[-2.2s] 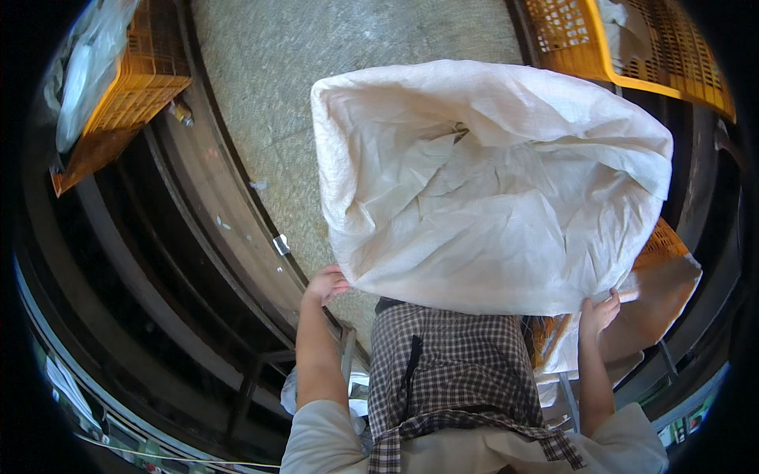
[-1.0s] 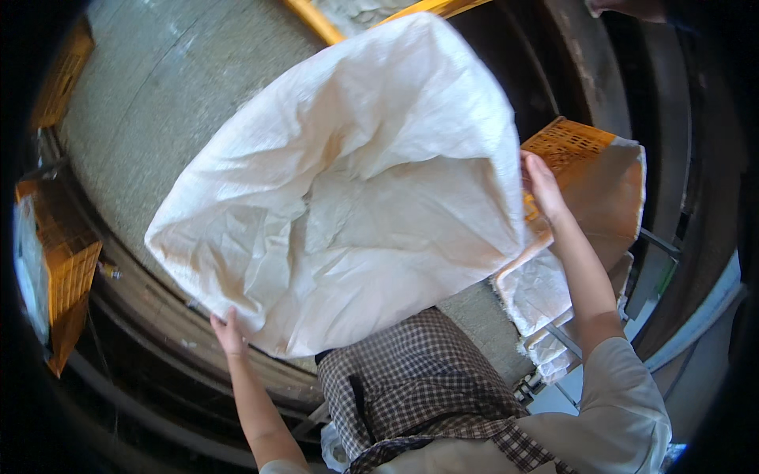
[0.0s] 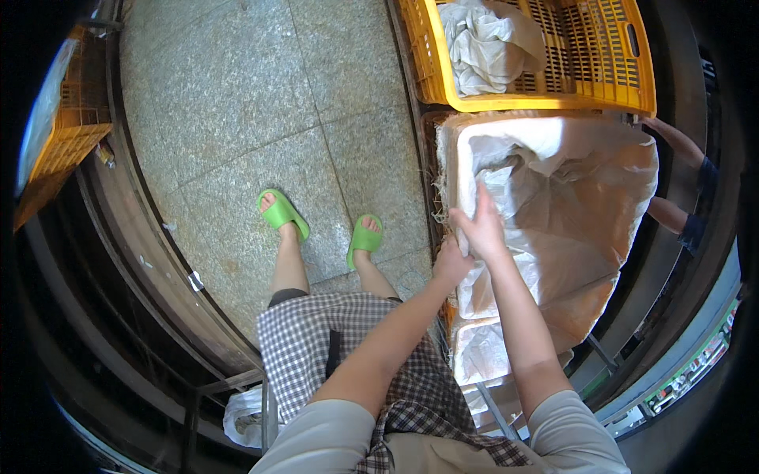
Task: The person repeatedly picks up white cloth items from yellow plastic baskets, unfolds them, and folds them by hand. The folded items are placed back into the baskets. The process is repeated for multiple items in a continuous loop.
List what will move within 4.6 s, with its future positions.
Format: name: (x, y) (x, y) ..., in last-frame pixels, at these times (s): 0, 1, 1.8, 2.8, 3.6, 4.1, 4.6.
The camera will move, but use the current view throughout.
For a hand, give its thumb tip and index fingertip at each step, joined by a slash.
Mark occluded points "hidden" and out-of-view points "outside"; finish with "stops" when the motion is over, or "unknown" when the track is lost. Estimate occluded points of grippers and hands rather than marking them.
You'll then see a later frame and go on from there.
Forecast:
white woven sack: (548, 213) (563, 165) stops
yellow plastic basket: (540, 219) (550, 94) stops
yellow plastic basket: (534, 53) (541, 20) (391, 33) outside stops
frayed off-white woven sack: (489, 45) (489, 45) (390, 76) (314, 77) (328, 49) (290, 31) (317, 65)
left hand: (476, 260)/(462, 241) (230, 152)/(230, 151) (255, 16)/(252, 19) outside (127, 81)/(132, 69) (113, 15)/(114, 15) (155, 17)/(174, 26)
right hand: (457, 209)/(482, 187) (469, 49)/(477, 42) (309, 55)/(316, 57) outside (545, 9)/(542, 1) outside outside

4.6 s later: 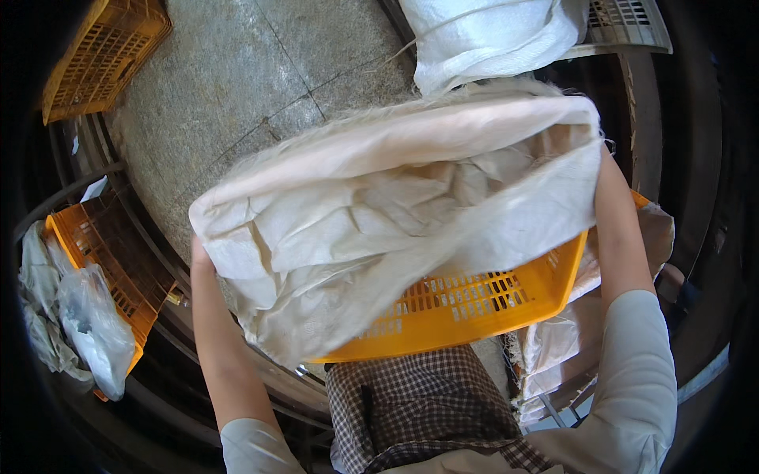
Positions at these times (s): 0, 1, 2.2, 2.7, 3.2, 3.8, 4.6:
yellow plastic basket: (421, 255) (401, 242) (405, 222) (462, 222) (585, 182) (589, 183) (578, 183)
frayed off-white woven sack: (391, 213) (398, 239) (419, 219) (466, 217) (591, 182) (603, 174) (581, 177)
left hand: (189, 211)/(216, 206) (352, 350)/(348, 334) (290, 276)/(283, 257) (304, 306)/(300, 285) (517, 244)/(508, 224) (298, 291)/(297, 288) (512, 213)/(494, 179)
right hand: (554, 82)/(538, 87) (558, 316)/(561, 305) (565, 209)/(562, 202) (610, 203)/(617, 193) (607, 170)/(633, 142) (521, 204)/(528, 185) (608, 242)/(606, 244)

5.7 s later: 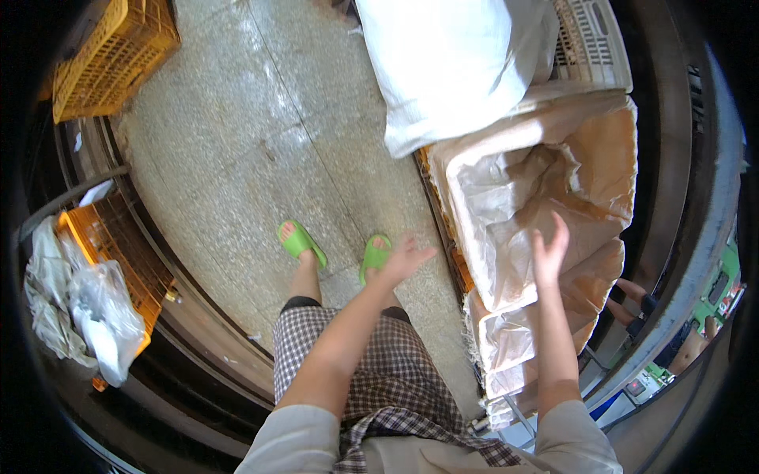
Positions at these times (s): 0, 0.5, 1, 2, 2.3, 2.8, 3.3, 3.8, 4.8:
white plastic basket: (569, 53) (569, 53) (491, 7) (364, 36) (301, 74) stops
bright white woven sack: (457, 65) (457, 65) (481, 2) (246, 39) (233, 52) (183, 89) (413, 76) (257, 19) (293, 23)
left hand: (425, 253)/(408, 231) (216, 256)/(215, 254) (270, 189)/(268, 183) (193, 118)/(156, 110) (194, 101)/(195, 95) (81, 145)/(102, 136) (317, 153)/(325, 155) (109, 74)/(115, 76) (208, 92)/(204, 60)
right hand: (537, 234)/(554, 215) (399, 75)/(427, 50) (450, 67)/(457, 54) (312, 26)/(316, 35) (256, 119)/(266, 80) (322, 118)/(320, 113) (616, 20)/(597, 15) outside (434, 95)/(431, 103)

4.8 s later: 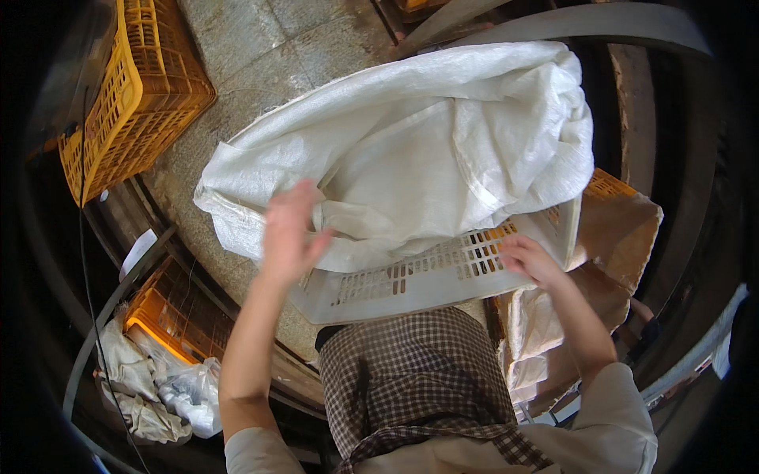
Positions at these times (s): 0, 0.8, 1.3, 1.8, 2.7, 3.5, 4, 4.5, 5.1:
white plastic basket: (415, 219) (415, 219) (408, 200) (407, 196) (400, 196) (592, 177) (584, 162) (649, 148) (649, 148)
bright white woven sack: (403, 160) (395, 207) (408, 194) (408, 191) (400, 190) (591, 176) (583, 163) (643, 152) (643, 152)
left hand: (317, 237)/(303, 199) (325, 342)/(324, 324) (347, 344)/(336, 322) (284, 323)/(267, 312) (269, 266)/(246, 255) (501, 223)/(492, 206) (414, 240)/(408, 231) (203, 220)/(207, 224) (205, 183)/(210, 185)
right hand: (518, 234)/(512, 234) (582, 226)/(555, 209) (567, 248)/(570, 244) (559, 186)/(560, 178) (541, 184)/(557, 158) (625, 129)/(645, 118) (497, 195)/(508, 171) outside outside

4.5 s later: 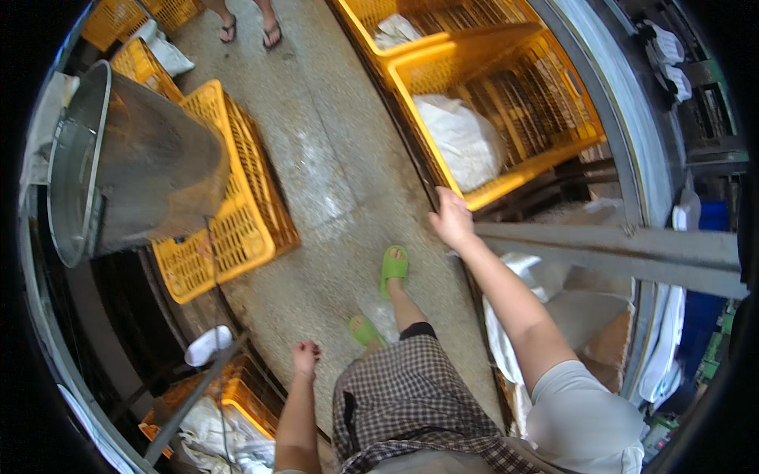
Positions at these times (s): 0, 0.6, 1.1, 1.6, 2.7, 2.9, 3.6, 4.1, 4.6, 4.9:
yellow plastic basket: (498, 113) (469, 118) (462, 123) (464, 118) (464, 118) (464, 118) (464, 118) (464, 118) (464, 118) (489, 98)
left hand: (312, 342)/(314, 344) (319, 320)/(320, 320) (323, 321)/(321, 324) (322, 331)/(320, 331) (404, 417)/(402, 412) (427, 436)/(423, 431) (416, 449)/(412, 446) (376, 419)/(374, 418) (364, 355)/(361, 354) (363, 332)/(363, 333)
right hand: (435, 216)/(443, 191) (438, 196)/(446, 187) (439, 196)/(444, 189) (441, 219)/(440, 213) (422, 291)/(426, 291) (397, 343)/(402, 341) (423, 352)/(422, 341) (464, 283)/(462, 276) (428, 174)/(441, 154) (430, 153)/(438, 149)

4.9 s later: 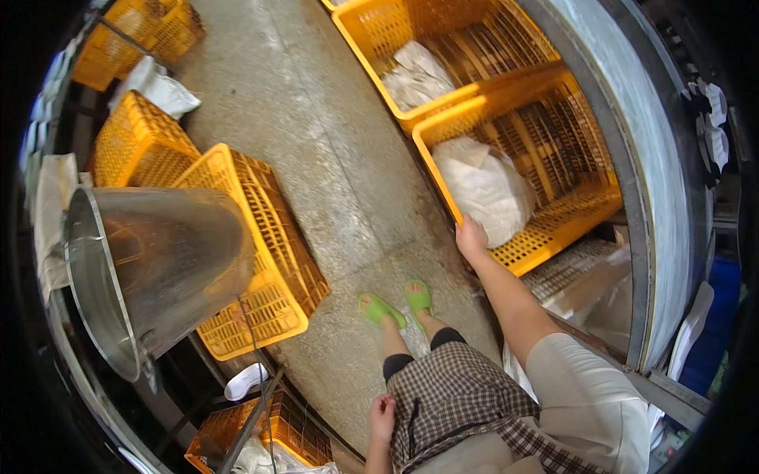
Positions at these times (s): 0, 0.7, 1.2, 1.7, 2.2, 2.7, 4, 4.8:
yellow plastic basket: (522, 166) (469, 209) (424, 219) (421, 231) (384, 224) stops
frayed off-white woven sack: (484, 190) (484, 190) (411, 234) (407, 236) (441, 271) (482, 313) (402, 200) (382, 219)
left hand: (391, 400)/(390, 399) (395, 273)/(391, 269) (361, 273)/(361, 274) (327, 279)/(318, 280) (367, 250)/(344, 207) (375, 277)/(381, 269) (274, 222)/(263, 217) (350, 317)/(355, 300)
right hand: (458, 226)/(465, 220) (403, 292)/(400, 272) (380, 241)/(376, 220) (455, 235)/(459, 236) (550, 296)/(548, 289) (622, 310)/(618, 297) (488, 104)/(481, 110) (486, 160)/(477, 139)

